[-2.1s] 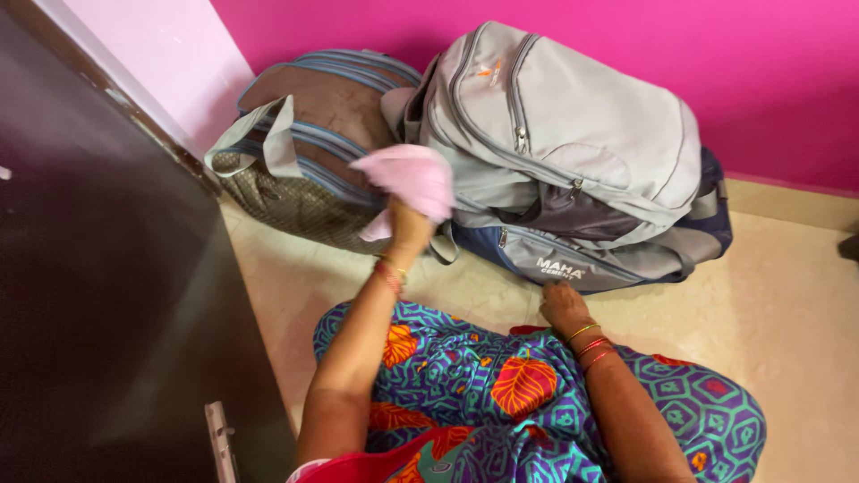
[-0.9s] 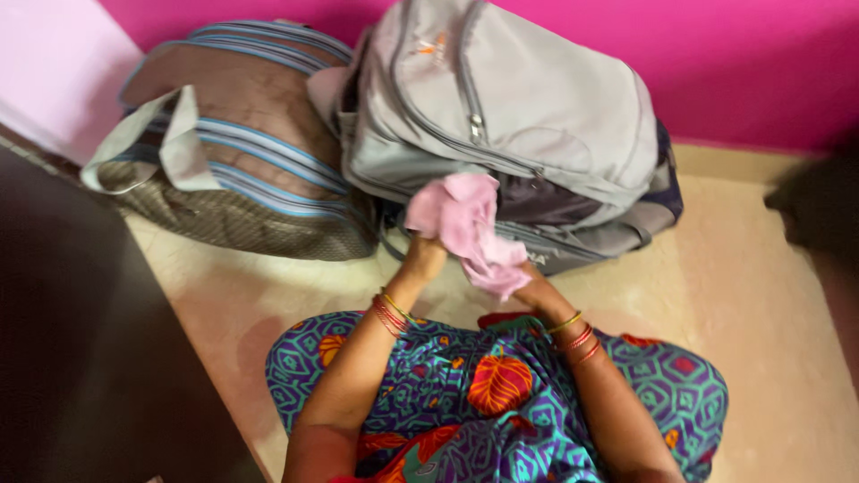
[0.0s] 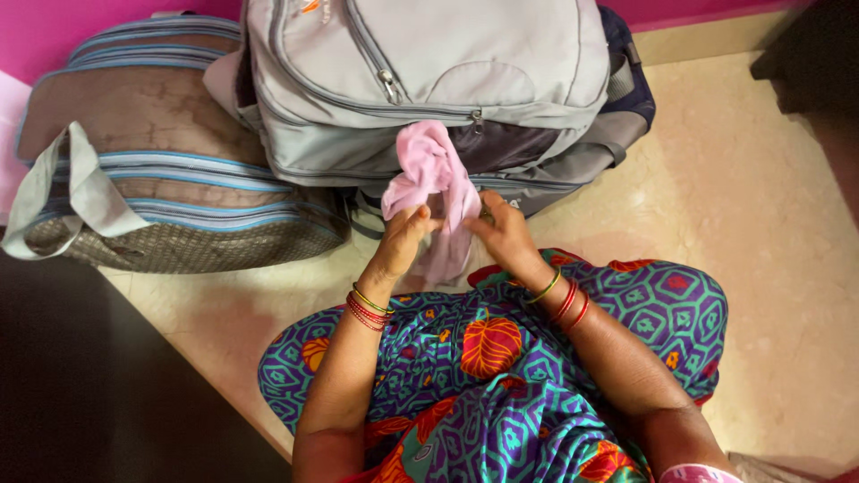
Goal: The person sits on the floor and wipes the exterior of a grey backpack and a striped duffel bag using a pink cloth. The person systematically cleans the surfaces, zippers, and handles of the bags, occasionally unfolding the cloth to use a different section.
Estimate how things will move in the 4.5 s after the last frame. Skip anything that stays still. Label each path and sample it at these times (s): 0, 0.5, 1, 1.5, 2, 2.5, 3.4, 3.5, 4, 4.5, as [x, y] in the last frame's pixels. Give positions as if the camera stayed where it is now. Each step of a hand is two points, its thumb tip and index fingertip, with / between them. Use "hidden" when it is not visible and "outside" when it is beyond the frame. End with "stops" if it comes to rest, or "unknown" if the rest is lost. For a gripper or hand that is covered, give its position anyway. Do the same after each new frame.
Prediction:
pink cloth: [434, 185] [457, 206] [439, 250] [421, 266] [478, 253] [455, 218] [472, 213] [463, 210] [471, 200] [494, 199]
left hand: [420, 206]/[438, 178] [435, 221]/[420, 183] [472, 251]/[464, 232] [456, 243]/[451, 219] [440, 252]/[445, 236] [382, 199]/[423, 187] [380, 212]/[362, 154] [365, 205]/[338, 145] [361, 233]/[347, 175] [369, 219]/[372, 179]
right hand: [465, 222]/[471, 205] [514, 183]/[490, 179] [444, 310]/[402, 289] [459, 347]/[413, 342] [543, 206]/[540, 197] [500, 211]/[488, 192] [575, 177]/[587, 152] [573, 186]/[579, 166] [629, 136]/[625, 126] [650, 140]/[657, 125]

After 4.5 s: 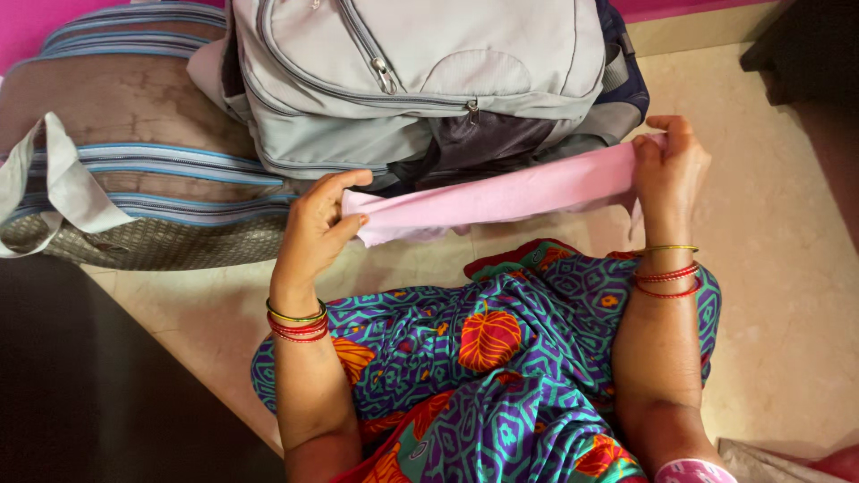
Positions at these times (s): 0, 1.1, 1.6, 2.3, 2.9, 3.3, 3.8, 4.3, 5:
pink cloth: [490, 197] [437, 182] [434, 195] [463, 237] [465, 230] [446, 256] [451, 205] [425, 225] [452, 234]
left hand: [363, 217]/[366, 176] [270, 173]/[272, 170] [240, 201]/[231, 197] [456, 212]/[456, 197] [448, 220]/[458, 187] [420, 228]/[436, 205] [366, 192]/[370, 175] [331, 180]/[333, 169] [437, 233]/[442, 189]
right hand: [647, 138]/[653, 123] [613, 148]/[609, 138] [648, 157]/[647, 158] [467, 219]/[467, 213] [478, 233]/[458, 191] [460, 255]/[455, 225] [526, 196]/[514, 175] [493, 223]/[490, 194] [432, 166]/[426, 147]

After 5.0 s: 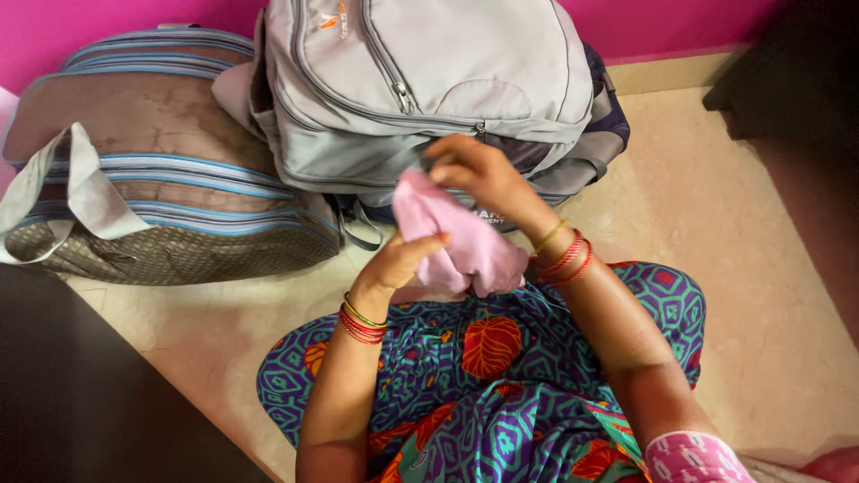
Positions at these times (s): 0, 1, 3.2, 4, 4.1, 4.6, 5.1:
pink cloth: [454, 241] [465, 220] [468, 230] [383, 43] [384, 52] [404, 14] outside
left hand: [440, 239]/[444, 200] [425, 239]/[423, 190] [371, 467]/[352, 462] [385, 214]/[357, 188] [421, 203]/[392, 162] [459, 80]/[436, 25] [459, 23]/outside
right hand: [437, 175]/[431, 159] [504, 213]/[491, 193] [487, 218]/[482, 214] outside [473, 62]/[499, 2] [542, 122]/[576, 70] [543, 121]/[578, 68]

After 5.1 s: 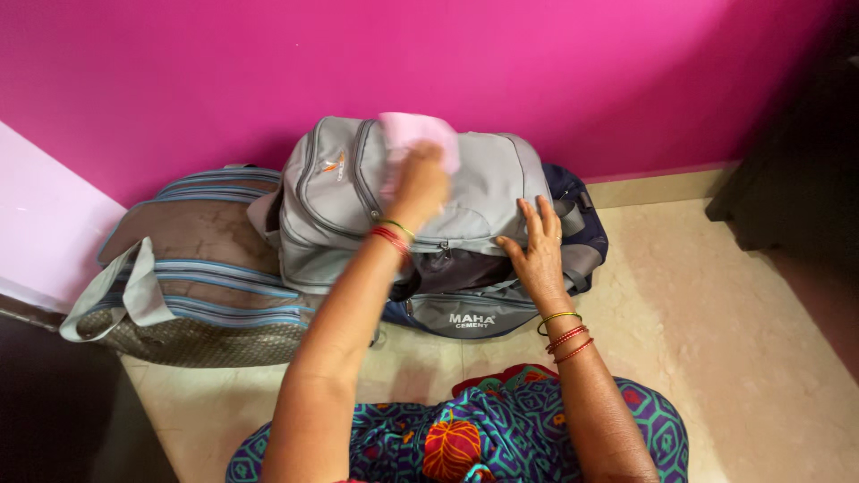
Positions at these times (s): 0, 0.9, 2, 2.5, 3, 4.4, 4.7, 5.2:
pink cloth: [417, 145] [543, 175] [553, 208] [434, 215] [335, 221] [308, 282] [371, 280] [387, 297]
left hand: [434, 166]/[433, 145] [544, 212]/[559, 199] [551, 256]/[559, 243] [437, 273]/[448, 234] [366, 278]/[349, 233] [353, 304]/[327, 271] [402, 316]/[395, 279] [391, 321]/[391, 282]
right hand: [500, 241]/[523, 200] [507, 244]/[562, 208] [560, 251]/[578, 218] [514, 262]/[539, 223] [517, 268]/[539, 229] stops

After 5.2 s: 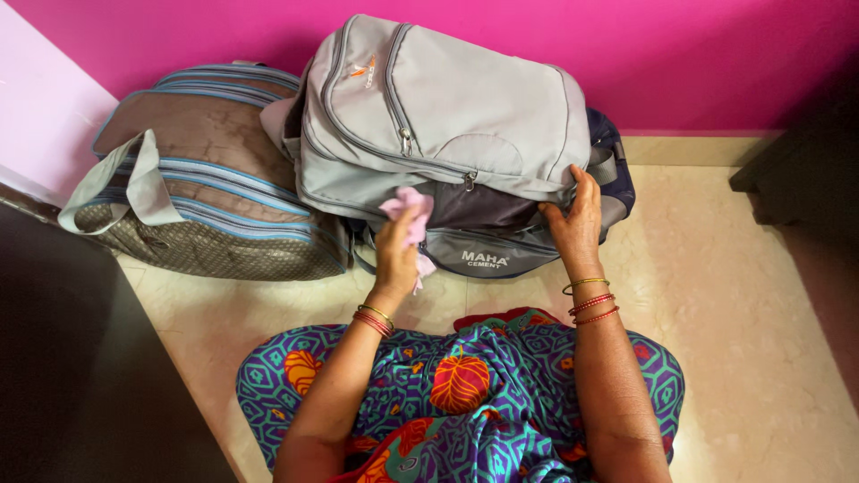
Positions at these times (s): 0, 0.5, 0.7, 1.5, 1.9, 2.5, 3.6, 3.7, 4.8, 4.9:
pink cloth: [409, 221] [444, 241] [477, 246] [362, 82] [374, 39] [411, 26] [557, 62] [565, 62] [587, 182] [589, 189]
left hand: [410, 247]/[415, 207] [444, 253]/[442, 211] [477, 266]/[477, 210] [346, 198]/[317, 188] [346, 198]/[320, 194] [417, 219]/[402, 174] [423, 226]/[404, 179] [423, 226]/[404, 179] [424, 233]/[401, 180] [424, 233]/[401, 181]
right hand: [545, 207]/[575, 167] [493, 225]/[498, 196] [479, 230]/[479, 198] [306, 115]/[314, 92] [327, 40]/[334, 37] [407, 31]/[398, 14] [539, 58]/[546, 58] [552, 61]/[559, 61] [581, 189]/[578, 175] [592, 192]/[588, 181]

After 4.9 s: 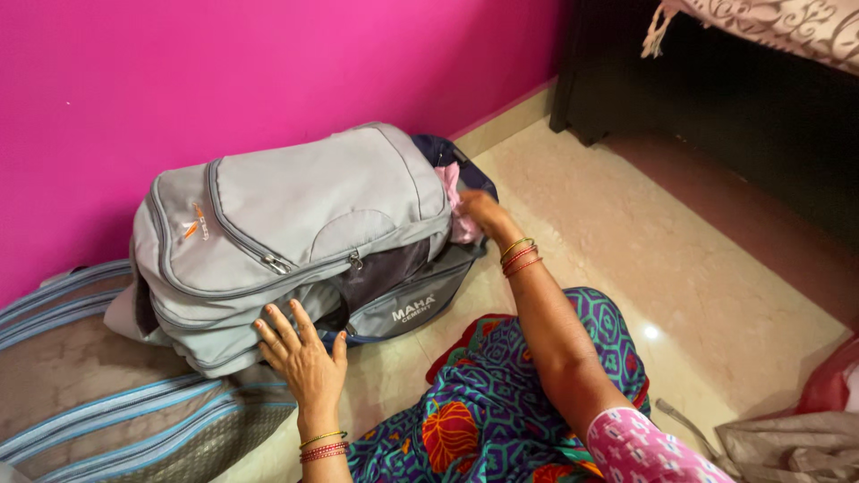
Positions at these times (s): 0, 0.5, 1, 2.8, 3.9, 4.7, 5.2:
pink cloth: [456, 204] [430, 144] [474, 215] [462, 204] stops
left hand: [344, 333]/[292, 302] [353, 334]/[298, 304] [351, 336]/[296, 304] outside outside outside outside
right hand: [460, 205]/[452, 198] [433, 175]/[424, 165] [487, 188]/[476, 180] [454, 227]/[456, 226] [463, 234]/[450, 223] [460, 236]/[439, 205] [459, 234]/[446, 205]

